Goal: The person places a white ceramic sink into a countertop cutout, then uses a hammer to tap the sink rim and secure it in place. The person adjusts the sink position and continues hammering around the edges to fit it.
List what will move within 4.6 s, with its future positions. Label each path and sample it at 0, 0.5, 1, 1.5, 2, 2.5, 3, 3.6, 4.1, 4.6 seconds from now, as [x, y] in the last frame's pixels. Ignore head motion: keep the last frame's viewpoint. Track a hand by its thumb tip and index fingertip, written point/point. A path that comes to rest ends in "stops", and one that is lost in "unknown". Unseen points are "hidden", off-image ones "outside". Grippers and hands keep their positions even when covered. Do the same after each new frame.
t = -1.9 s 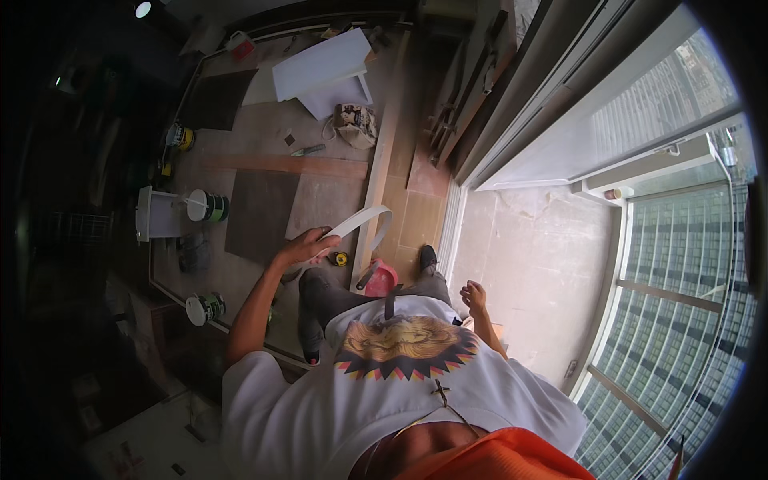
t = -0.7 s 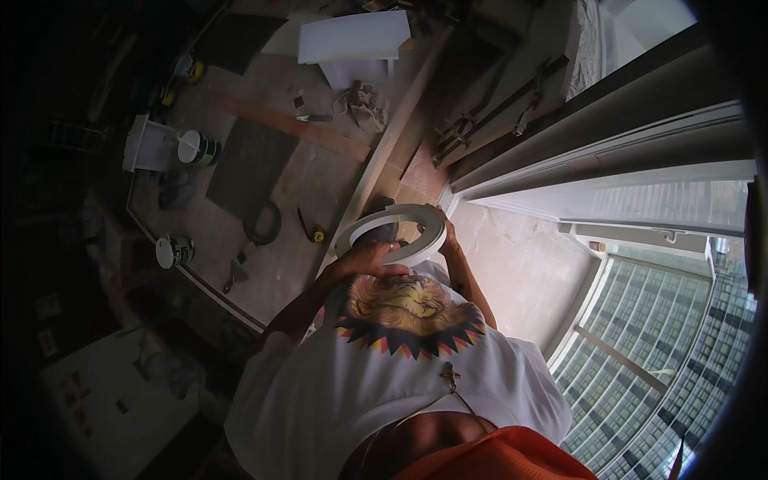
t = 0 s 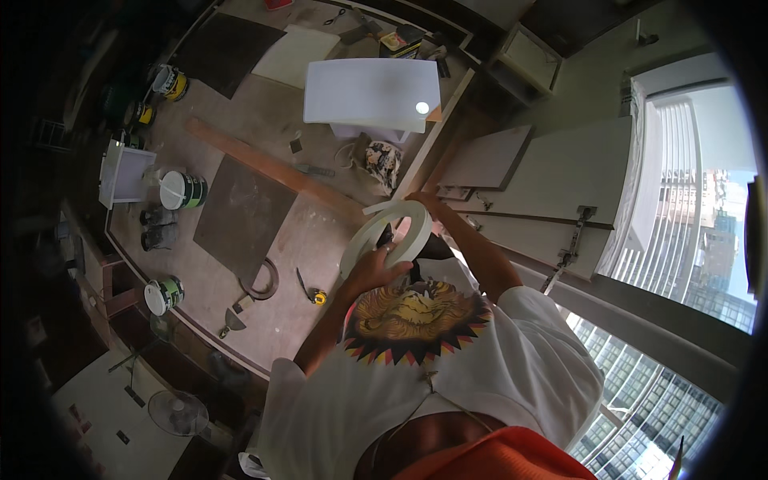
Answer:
roll of white edge banding: [386, 240] [360, 139] [358, 67] [369, 92] [369, 98] [362, 107] [359, 111] [367, 102] stops
left hand: [407, 266]/[395, 250] [370, 167]/[369, 173] [383, 71]/[373, 79] [412, 100]/[390, 100] [413, 109]/[393, 104] [404, 122]/[381, 113] [392, 113]/[376, 117] [384, 98]/[380, 106] stops
right hand: [407, 197]/[403, 201] [409, 175]/[408, 181] [462, 132]/[460, 137] [475, 127]/[473, 131] [488, 131]/[488, 133] [486, 93]/[486, 97] [502, 66]/[501, 69] [520, 73]/[519, 78] [513, 69]/[510, 72] [504, 62]/[501, 64]

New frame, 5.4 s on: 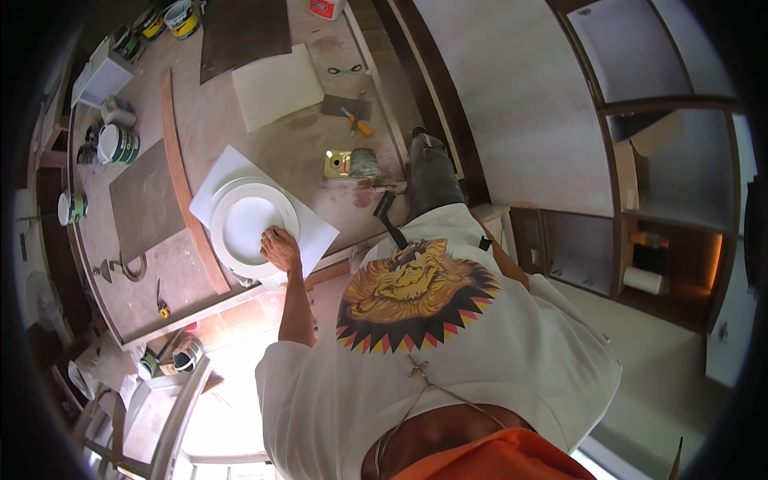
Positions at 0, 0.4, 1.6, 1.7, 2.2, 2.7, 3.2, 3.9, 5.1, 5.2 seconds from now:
left hand: [276, 229]/[274, 230] [272, 232]/[268, 233] [400, 135]/[397, 143] [400, 135]/[397, 143] [395, 162]/[394, 172] [390, 117]/[391, 125] [391, 65]/[391, 70] [440, 111]/[438, 112] [453, 84]/[448, 83] [449, 88]/[445, 88]
right hand: [464, 224]/[461, 225] [464, 174]/[462, 177] [452, 94]/[449, 98] [452, 93]/[449, 97] [447, 106]/[444, 109] [449, 77]/[445, 81] [445, 43]/[446, 47] [383, 34]/[382, 36] [413, 175]/[404, 189] [409, 174]/[402, 188]

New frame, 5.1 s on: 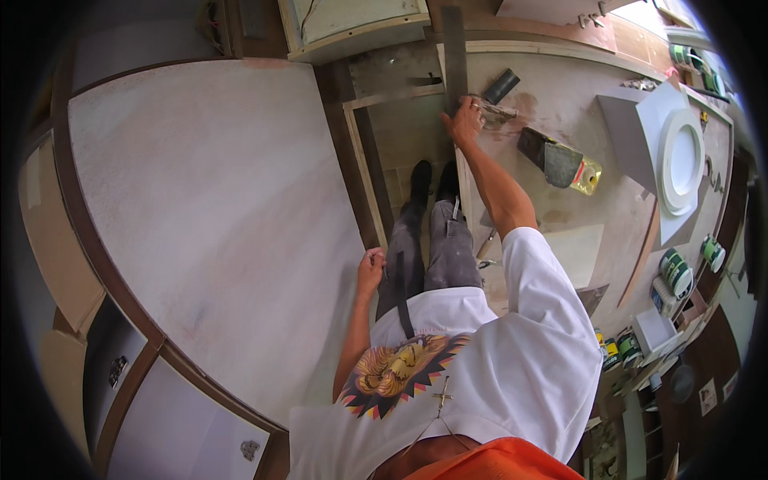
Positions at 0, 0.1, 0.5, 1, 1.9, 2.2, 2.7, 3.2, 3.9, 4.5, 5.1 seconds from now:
long thin laminate strip: [454, 60] [456, 62] [455, 58] [477, 82] [393, 95] [380, 70] [394, 61] [386, 47] [387, 35] [392, 28] [391, 27]
left hand: [379, 251]/[382, 249] [387, 245]/[389, 242] [395, 216]/[396, 212] [403, 210]/[404, 205] [358, 94]/[355, 100] [347, 79]/[353, 77] [353, 69]/[352, 69] [347, 67]/[346, 63] [352, 53]/[346, 54] [352, 46]/[348, 49] [352, 45]/[347, 48]
right hand: [446, 116]/[463, 100] [449, 118]/[465, 101] [444, 106]/[460, 90] [484, 116]/[488, 106] [442, 90]/[430, 86] [410, 50]/[396, 42] [403, 66]/[414, 59] [410, 52]/[409, 50] [407, 45]/[407, 45] stops

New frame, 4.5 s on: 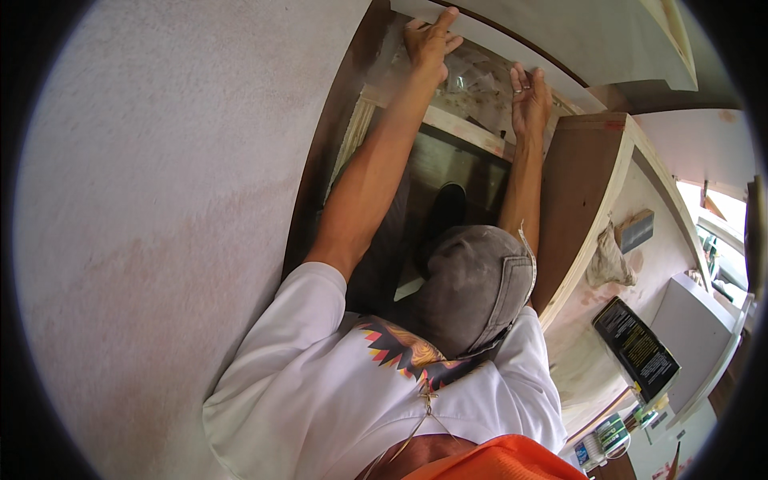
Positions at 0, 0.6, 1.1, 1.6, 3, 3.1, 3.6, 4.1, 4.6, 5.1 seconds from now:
left hand: [453, 13]/[431, 19] [455, 11]/[429, 17] [456, 10]/[430, 17] [456, 9]/[431, 17] outside outside outside outside/[402, 6] [421, 3]/[399, 3] [442, 6]/[398, 2]

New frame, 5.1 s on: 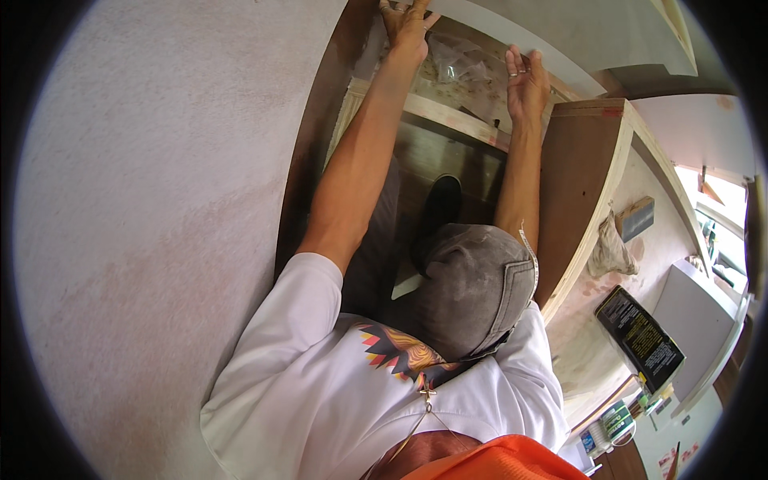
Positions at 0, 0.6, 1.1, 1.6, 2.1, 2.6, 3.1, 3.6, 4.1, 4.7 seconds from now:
left hand: outside [452, 1]/outside [464, 8]/outside [464, 9]/outside [465, 8]/outside [467, 9]/outside [465, 8]/outside [463, 7]/outside [450, 6]/[405, 2] [448, 3]/outside
right hand: [538, 55]/[530, 53] [536, 52]/[528, 53] [544, 51]/[527, 49] [546, 52]/[523, 46] [547, 49]/[530, 50] [555, 55]/[537, 51] [566, 64]/[546, 56] [573, 67]/[544, 58] [514, 42]/[506, 43] [499, 43]/[493, 40]

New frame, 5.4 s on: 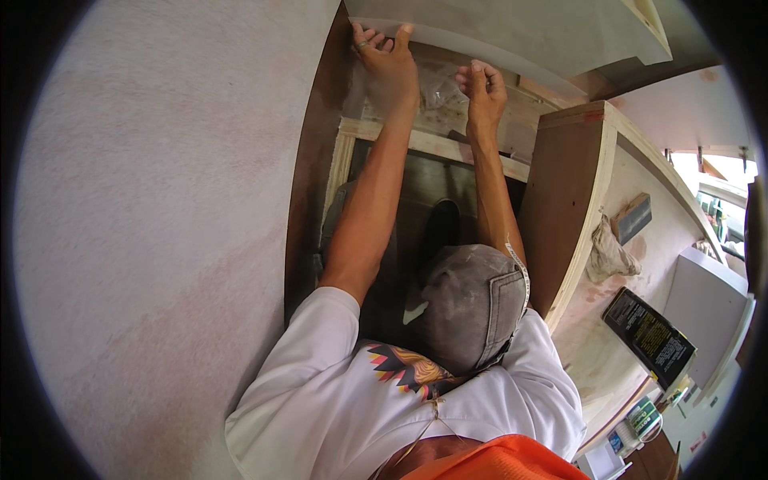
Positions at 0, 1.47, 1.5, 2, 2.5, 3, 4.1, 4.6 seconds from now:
long thin laminate strip: [470, 48] [468, 49] [469, 48] [476, 50] [472, 47] [453, 40] [434, 25] [460, 17]
left hand: [409, 28]/[359, 23] [431, 35]/[352, 25] [432, 35]/[352, 24] [441, 37]/[356, 22] [436, 34]/[353, 23] [413, 28]/[345, 20] [397, 75]/[397, 67] [403, 87]/[400, 77]
right hand: [476, 65]/[471, 63] [505, 56]/[497, 60] [505, 56]/[497, 60] [492, 50]/[484, 52] [502, 51]/[494, 53] [468, 65]/[467, 53] [580, 240]/[586, 235] [583, 240]/[587, 232]

